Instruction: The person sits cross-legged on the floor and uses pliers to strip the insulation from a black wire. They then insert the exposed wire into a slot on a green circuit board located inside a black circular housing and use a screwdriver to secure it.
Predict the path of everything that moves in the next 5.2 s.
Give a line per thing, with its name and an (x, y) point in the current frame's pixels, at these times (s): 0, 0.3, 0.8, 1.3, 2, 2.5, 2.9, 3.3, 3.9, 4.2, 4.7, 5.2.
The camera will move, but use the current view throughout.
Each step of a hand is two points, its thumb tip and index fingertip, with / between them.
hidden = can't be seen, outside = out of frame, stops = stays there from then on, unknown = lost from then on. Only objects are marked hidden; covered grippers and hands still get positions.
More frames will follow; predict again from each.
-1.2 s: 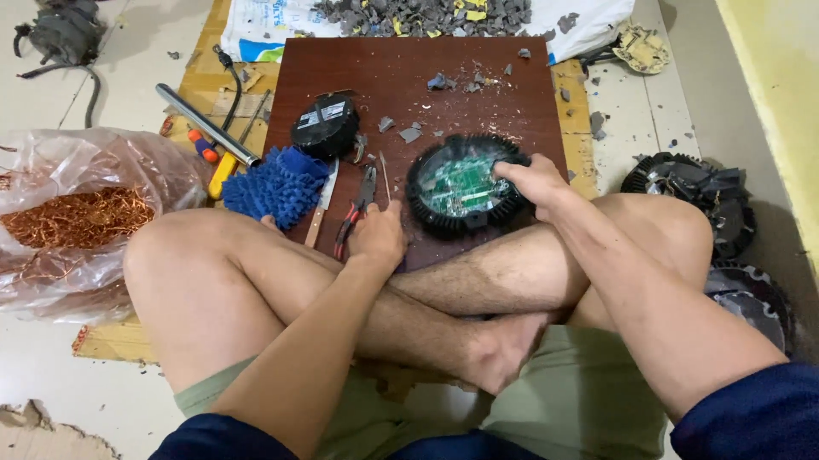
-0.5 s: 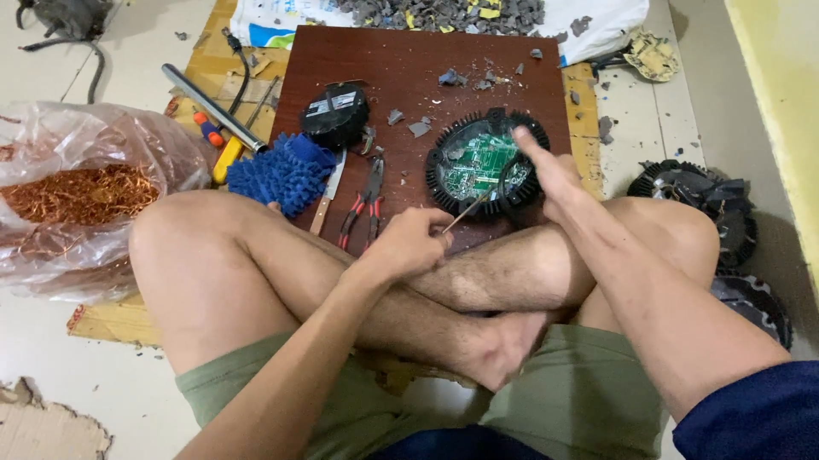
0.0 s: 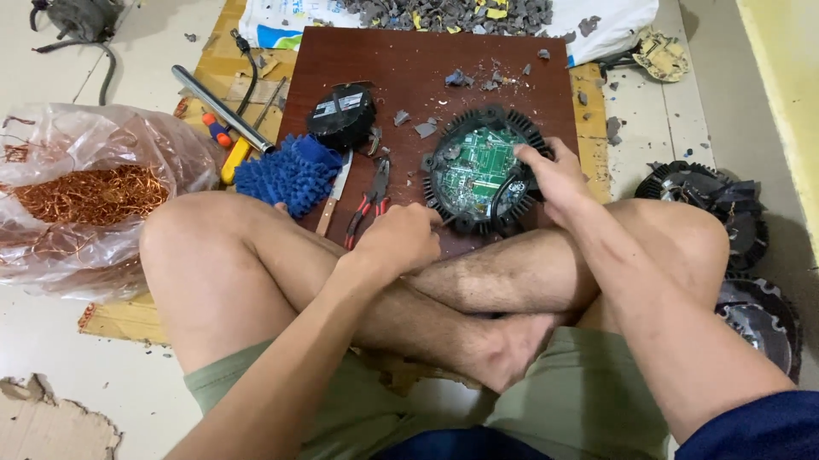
thin metal screwdriver: (444, 224) (443, 221) (419, 212) (430, 226) (448, 235) (442, 232) (440, 234) (451, 233) (451, 241) (455, 242) (450, 242) (463, 247)
left hand: (431, 237)/(440, 231) (433, 232)/(431, 228) (393, 234)/(411, 232) (414, 240)/(426, 239) (438, 259)/(448, 244) (433, 256)/(442, 239) (432, 257)/(437, 242) (439, 258)/(447, 241) (449, 257)/(446, 247) (449, 262)/(455, 242) (451, 266)/(454, 248) (452, 265)/(459, 250)
right hand: (507, 144)/(523, 144) (506, 151)/(524, 128) (514, 147)/(518, 118) (515, 150)/(519, 119) (521, 151)/(526, 123) (522, 154)/(526, 125) stops

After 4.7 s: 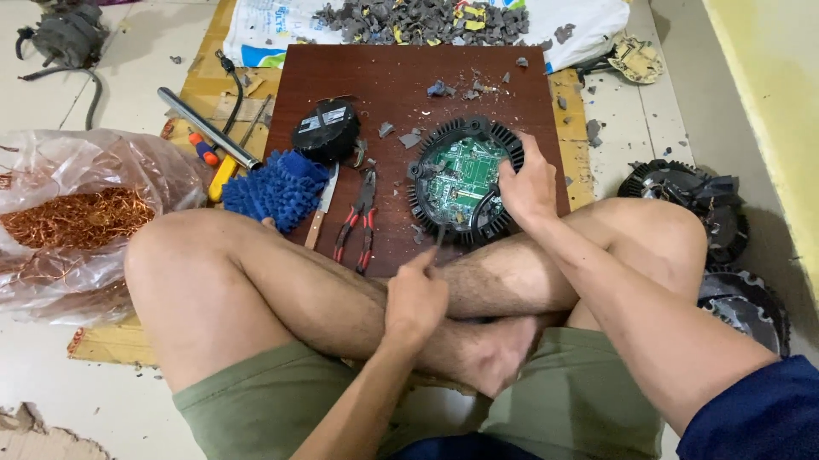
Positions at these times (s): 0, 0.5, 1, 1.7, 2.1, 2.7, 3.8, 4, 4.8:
black finned circular housing with green circuit board: (466, 180) (467, 182) (467, 181) (466, 181) (458, 181) (460, 178) (505, 77) (468, 108) (470, 161)
thin metal screwdriver: (436, 249) (449, 253) (431, 245) (438, 250) (443, 226) (407, 220) (386, 203) (385, 205) (428, 234)
left hand: (438, 273)/(441, 254) (439, 271)/(446, 256) (426, 264)/(434, 249) (423, 275)/(441, 257) (426, 243)/(426, 241) (380, 240)/(385, 245) (373, 217)/(383, 198) (373, 220)/(381, 206) (417, 244)/(431, 233)
right hand: (502, 161)/(506, 136) (503, 160)/(507, 136) (501, 158)/(504, 131) (500, 161)/(504, 133) (492, 157)/(495, 123) (498, 156)/(499, 122) (518, 108)/(537, 80) (491, 140)/(498, 97) (503, 156)/(517, 143)

